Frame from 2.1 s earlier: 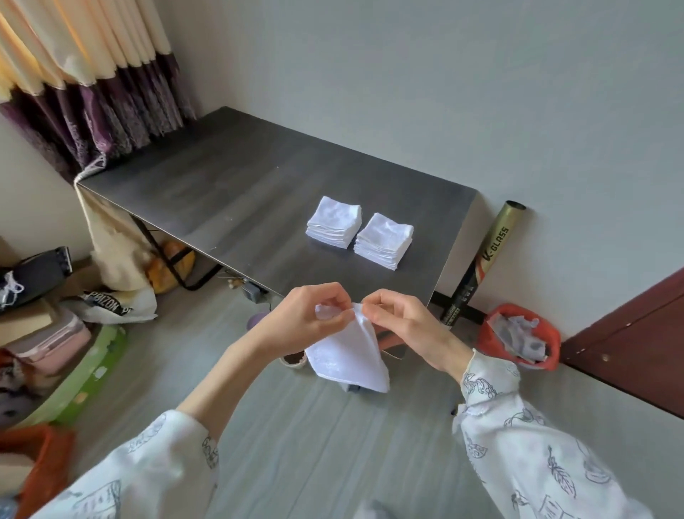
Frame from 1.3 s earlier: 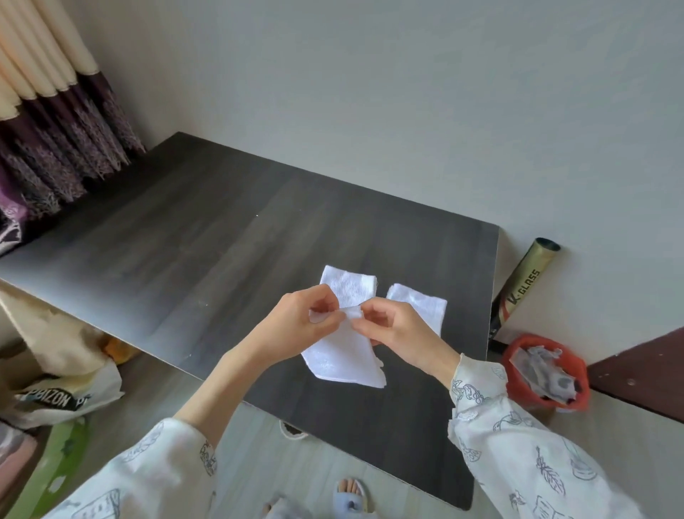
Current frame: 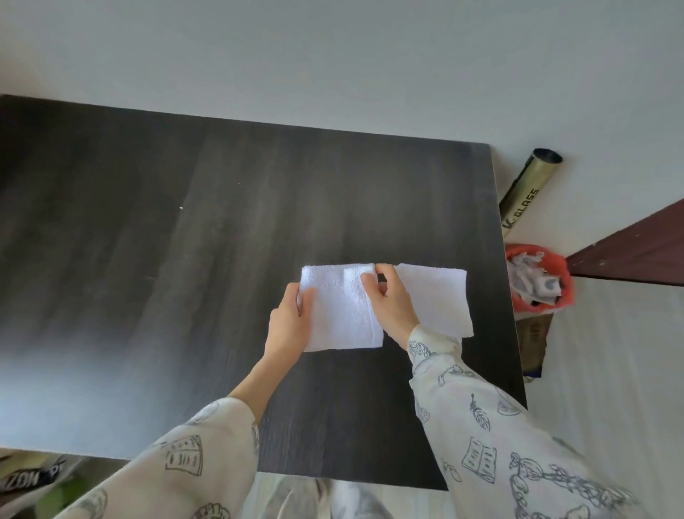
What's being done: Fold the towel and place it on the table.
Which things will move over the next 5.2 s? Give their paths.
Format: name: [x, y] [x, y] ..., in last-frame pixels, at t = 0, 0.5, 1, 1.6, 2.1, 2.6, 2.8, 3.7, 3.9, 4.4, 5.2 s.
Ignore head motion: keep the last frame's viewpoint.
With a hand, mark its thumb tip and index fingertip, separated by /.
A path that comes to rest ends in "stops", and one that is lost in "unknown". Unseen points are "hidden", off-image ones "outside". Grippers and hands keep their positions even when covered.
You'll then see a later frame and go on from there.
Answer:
white folded towel: [340, 307] [342, 299] [341, 300] [340, 296] [340, 296] [339, 301] [338, 302] [297, 271] [294, 230] [296, 138] [293, 126]
stack of white towels: hidden hidden hidden hidden hidden [339, 310] [338, 311] [298, 283] [296, 243] [297, 153] [294, 142]
left hand: [305, 290]/[302, 308] [308, 282]/[306, 298] [306, 283]/[298, 288] [338, 301]/[327, 273] [308, 283]/[308, 270] [306, 276]/[326, 284] [307, 274]/[328, 285] [263, 263]/[284, 270] [262, 219]/[281, 226] [263, 134]/[271, 149] [292, 212]/[303, 211]
right hand: [365, 272]/[366, 276] [374, 274]/[372, 269] [375, 282]/[380, 268] [352, 297]/[360, 274] [366, 279]/[381, 264] [370, 263]/[368, 285] [372, 267]/[363, 287] [330, 260]/[320, 276] [323, 222]/[312, 240] [323, 127]/[310, 144] [363, 184]/[357, 198]

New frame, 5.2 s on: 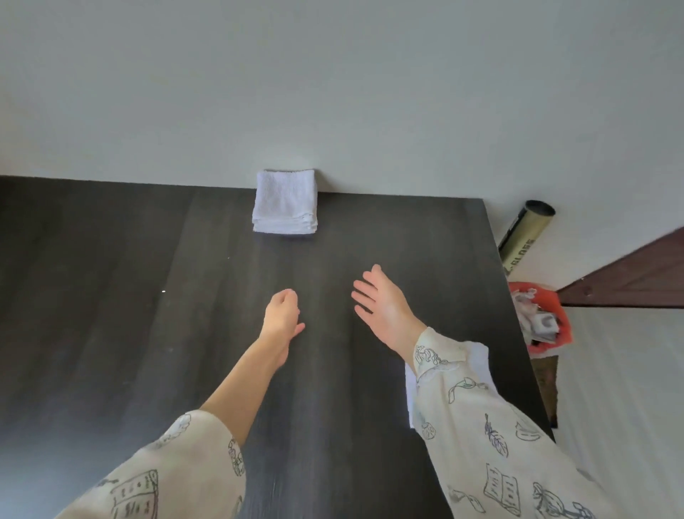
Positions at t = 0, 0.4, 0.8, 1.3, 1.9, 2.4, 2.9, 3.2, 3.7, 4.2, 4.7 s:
stack of white towels: [476, 364] [476, 364] [461, 396] [454, 391] [456, 388] [459, 390] [461, 403] [446, 391] [385, 302] [375, 283] [357, 216]
left hand: [293, 297]/[305, 293] [391, 411]/[394, 398] [427, 377]/[431, 373] [416, 362]/[406, 361] [414, 359]/[414, 349] [421, 366]/[405, 356] [452, 356]/[436, 356] [399, 367]/[395, 372] [349, 306]/[345, 310] [329, 301]/[339, 320] [321, 243]/[329, 260]
right hand: [372, 267]/[363, 276] [493, 387]/[475, 387] [497, 371]/[476, 383] [482, 373]/[477, 367] [477, 360]/[470, 350] [508, 367]/[482, 367] [505, 407]/[468, 411] [491, 389]/[460, 389] [435, 296]/[416, 305] [391, 307]/[381, 305] [369, 243]/[361, 236]

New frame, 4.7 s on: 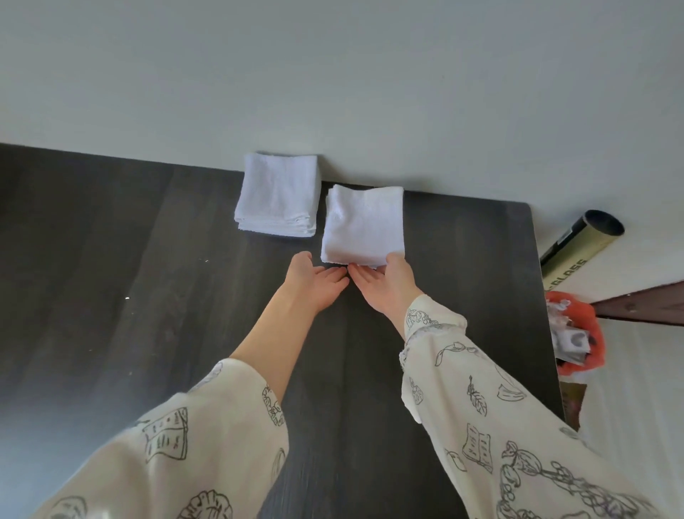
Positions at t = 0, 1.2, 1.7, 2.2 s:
stack of white towels: [363, 226] [353, 197] stops
left hand: [316, 255]/[326, 271] [245, 209]/[253, 205] [244, 205]/[249, 205] [251, 211]/[245, 215]
right hand: [376, 260]/[367, 248] [292, 216]/[282, 207] [295, 212]/[286, 206] [293, 207]/[291, 223]

